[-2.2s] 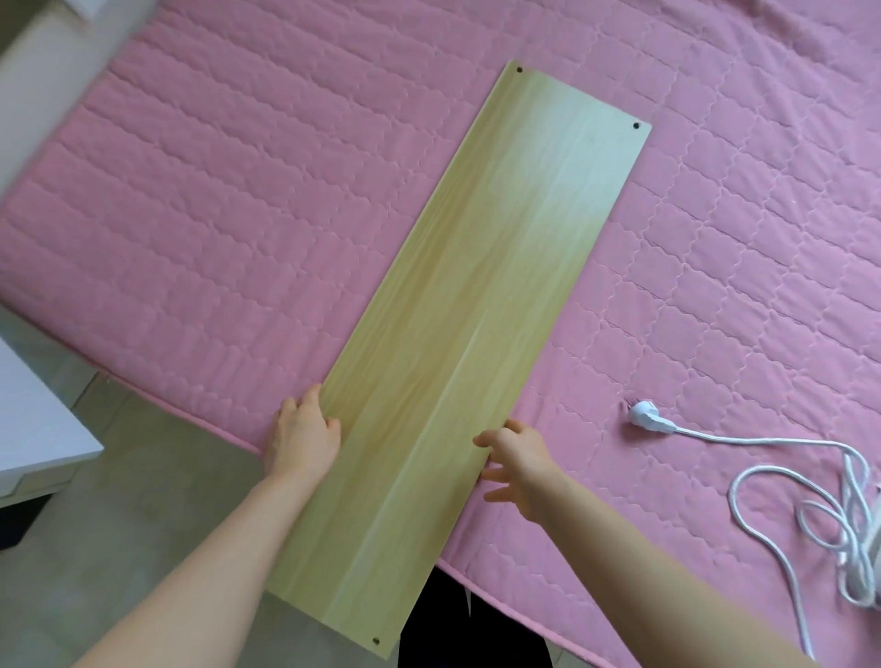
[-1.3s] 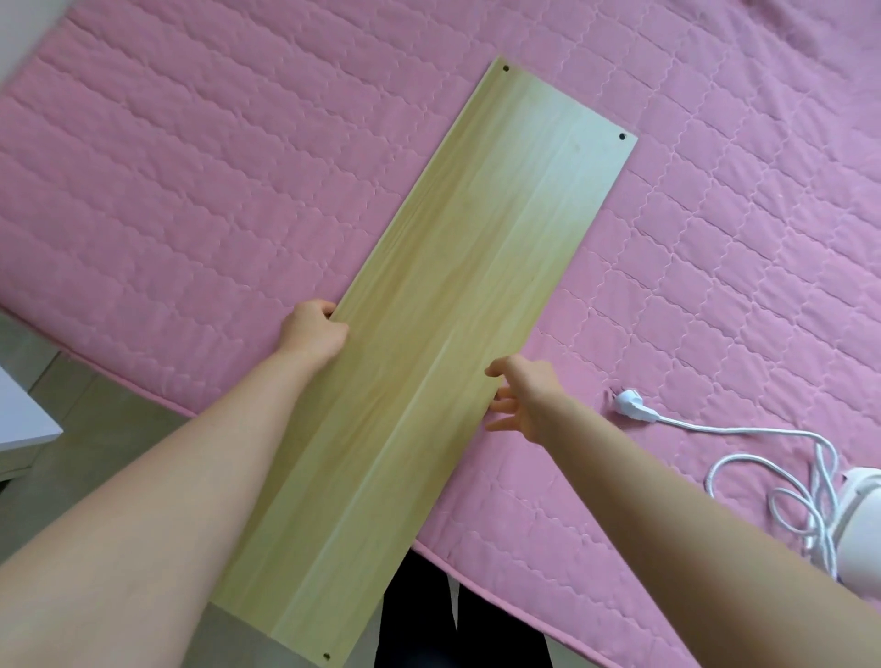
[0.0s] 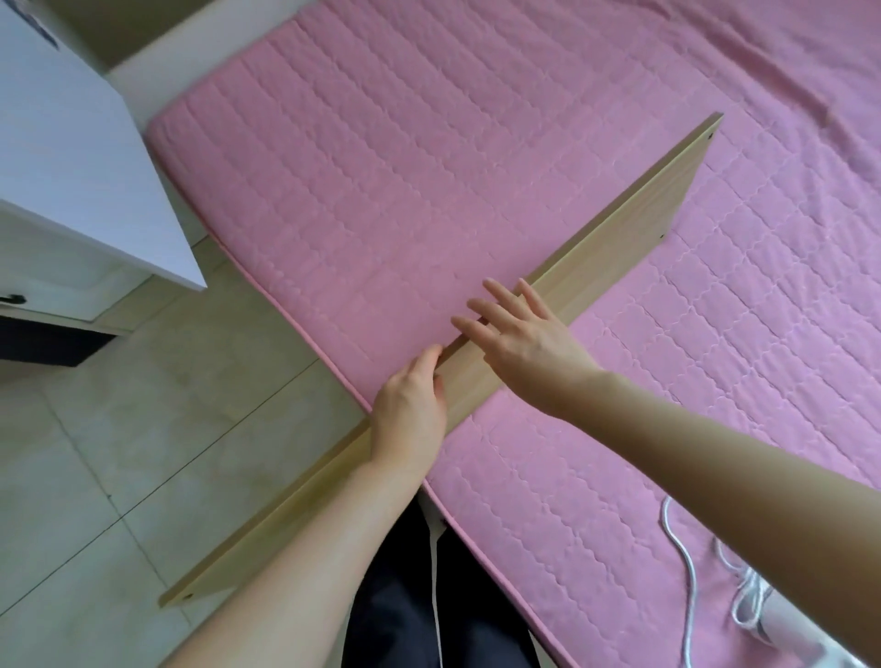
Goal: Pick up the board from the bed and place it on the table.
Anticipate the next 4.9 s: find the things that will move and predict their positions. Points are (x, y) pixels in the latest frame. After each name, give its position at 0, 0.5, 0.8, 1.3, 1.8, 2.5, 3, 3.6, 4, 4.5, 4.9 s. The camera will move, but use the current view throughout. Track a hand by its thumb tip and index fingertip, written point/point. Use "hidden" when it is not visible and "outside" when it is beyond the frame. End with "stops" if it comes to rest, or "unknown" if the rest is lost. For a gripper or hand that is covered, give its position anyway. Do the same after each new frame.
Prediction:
long wooden board: (461, 375) (482, 400) (448, 454) outside hidden hidden hidden hidden hidden hidden hidden
left hand: (433, 371)/(437, 339) (438, 415)/(462, 384) (393, 488)/(425, 445) outside/(160, 604) outside unknown
right hand: (505, 355)/(468, 319) (545, 359)/(520, 363) (541, 402)/(489, 404) (430, 550)/(265, 561) outside unknown

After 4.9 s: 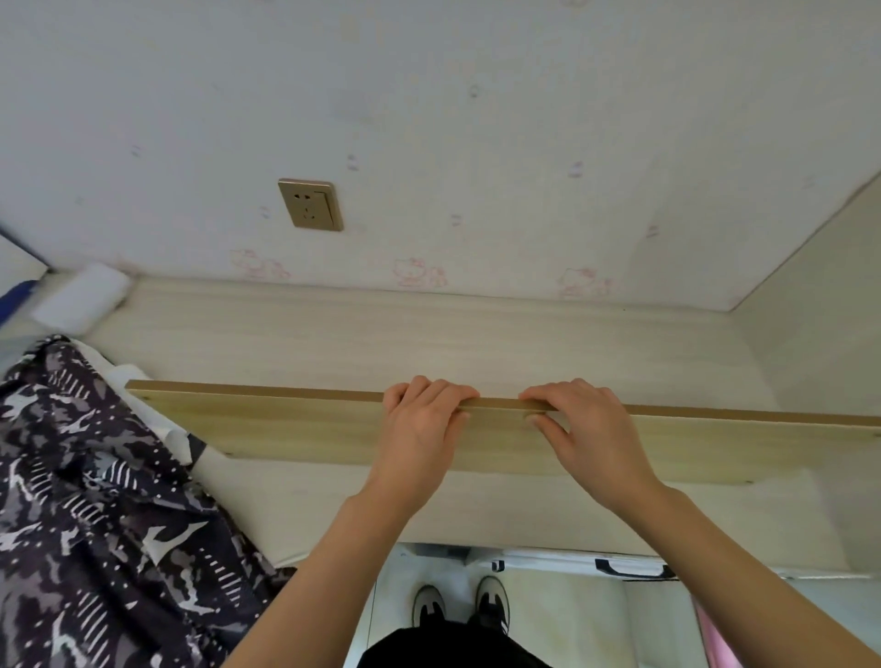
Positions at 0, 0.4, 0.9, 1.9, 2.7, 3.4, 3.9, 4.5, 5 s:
long wooden board: (498, 435) (497, 428) (491, 403) (462, 430) (463, 432) (454, 427) (443, 419) stops
left hand: (458, 409)/(473, 395) (455, 399)/(467, 378) (427, 415)/(413, 359) (413, 430)/(394, 397) (411, 431)/(393, 399) (390, 441)/(370, 407) (380, 430)/(361, 398) (383, 440)/(363, 412) (459, 498)/(458, 471)
right hand: (531, 420)/(522, 401) (524, 398)/(514, 382) (495, 365)/(497, 337) (463, 386)/(471, 354) (470, 406)/(474, 381) (495, 454)/(510, 417) (482, 447)/(499, 406) (496, 451)/(509, 411) (549, 489)/(554, 459)

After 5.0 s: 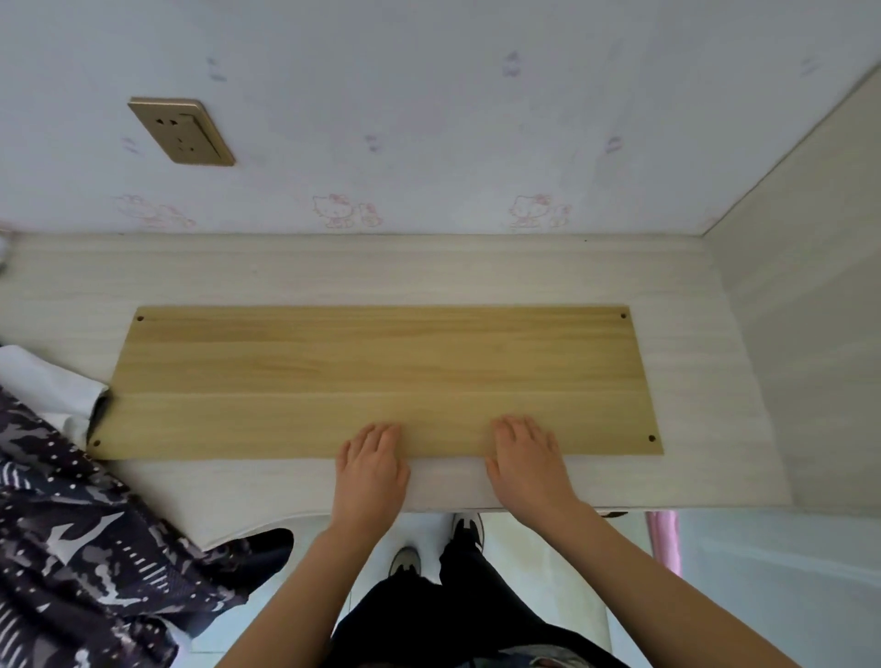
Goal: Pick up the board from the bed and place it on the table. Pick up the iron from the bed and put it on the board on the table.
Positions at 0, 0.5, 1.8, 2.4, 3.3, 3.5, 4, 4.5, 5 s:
left hand: (394, 465)/(395, 435) (382, 525)/(397, 493) outside outside outside outside outside outside outside
right hand: (489, 450)/(497, 416) (468, 552)/(484, 512) outside outside unknown

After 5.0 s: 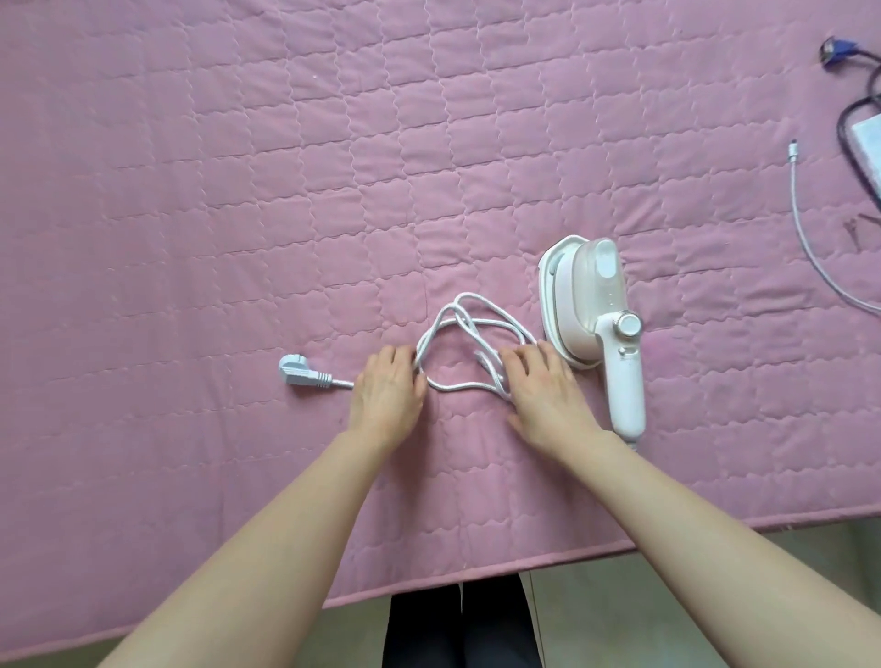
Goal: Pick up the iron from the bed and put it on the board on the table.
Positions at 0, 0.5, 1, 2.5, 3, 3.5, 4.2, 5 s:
white oval iron rest plate: (556, 300) (556, 300) (556, 300) (556, 300) (563, 286) (547, 307) (414, 336) hidden
white power cord with plug: (465, 347) (467, 350) (477, 359) (541, 337) (540, 329) (522, 335) (345, 417) hidden
left hand: (416, 373)/(409, 359) (443, 372)/(427, 371) (517, 385)/(450, 356) (592, 345)/(556, 344) (570, 328)/(553, 338) (554, 336)/(529, 351) (357, 418)/(362, 448) unknown
right hand: (519, 424)/(510, 360) (533, 413)/(511, 370) (514, 436)/(495, 405) (596, 364)/(628, 336) (609, 364)/(626, 360) (623, 365)/(645, 372) (661, 439)/(695, 441) unknown

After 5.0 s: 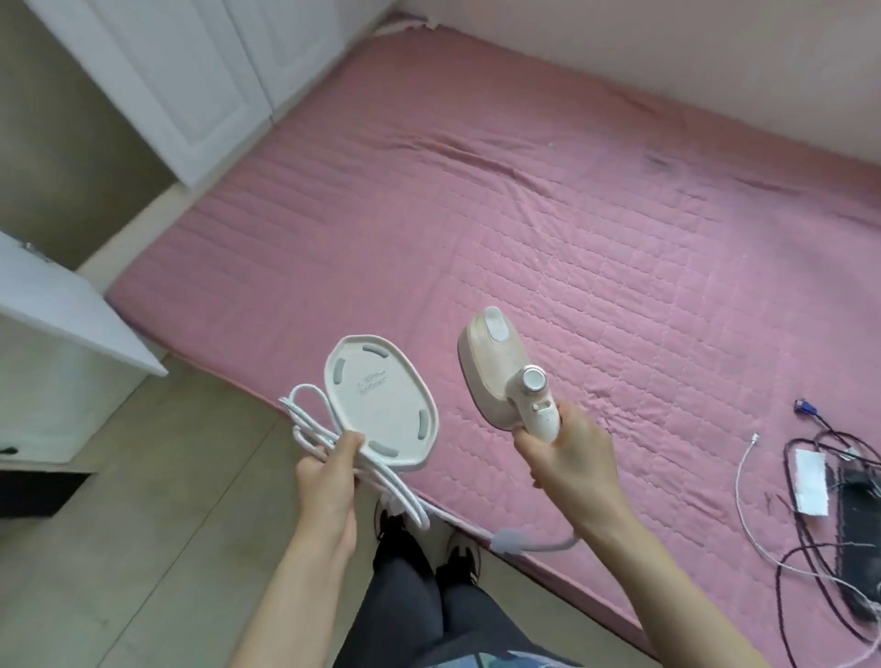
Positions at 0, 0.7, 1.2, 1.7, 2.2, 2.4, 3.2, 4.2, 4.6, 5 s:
small white iron: (507, 372) (137, 502) outside outside outside outside outside outside outside outside
white oval iron rest plate: (381, 401) outside outside outside outside outside outside outside outside outside
white power cord with plug: (344, 448) outside outside outside outside outside outside outside outside outside
left hand: (365, 439)/(365, 439) outside outside outside outside outside outside outside outside outside
right hand: (521, 433)/(532, 433) (194, 555)/(204, 553) outside outside outside outside outside outside outside outside

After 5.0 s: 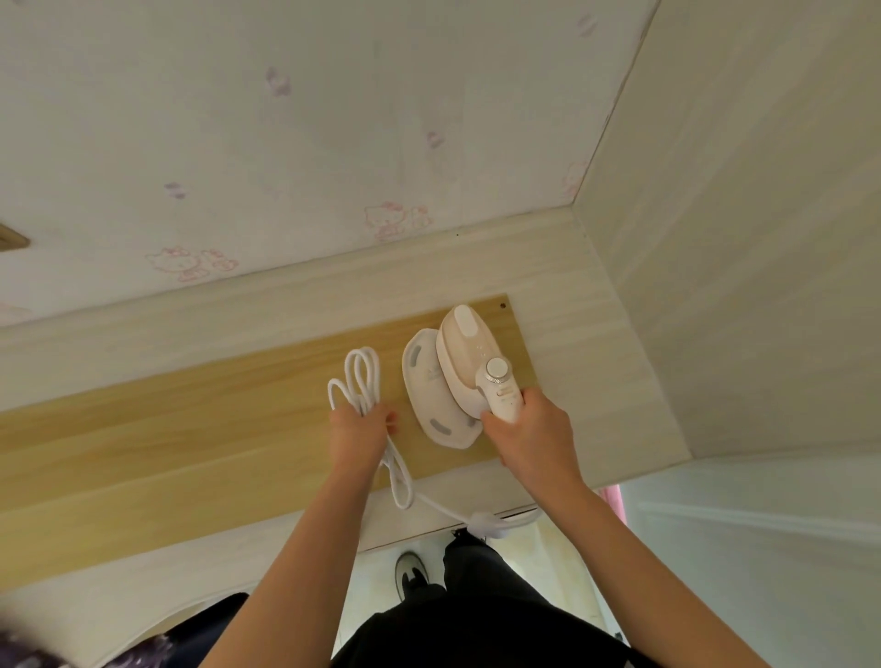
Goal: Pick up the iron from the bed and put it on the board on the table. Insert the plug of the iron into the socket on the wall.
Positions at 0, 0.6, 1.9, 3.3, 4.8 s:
small white iron: (478, 364) (445, 383) stops
white power cord with plug: (372, 413) (308, 419) (249, 454) (118, 412) outside
left hand: (384, 412)/(390, 415) (320, 404)/(327, 408) (255, 423)/(266, 420) outside outside
right hand: (485, 412)/(504, 414) (449, 431)/(468, 431) (307, 479)/(309, 464) (329, 426)/(328, 420) outside

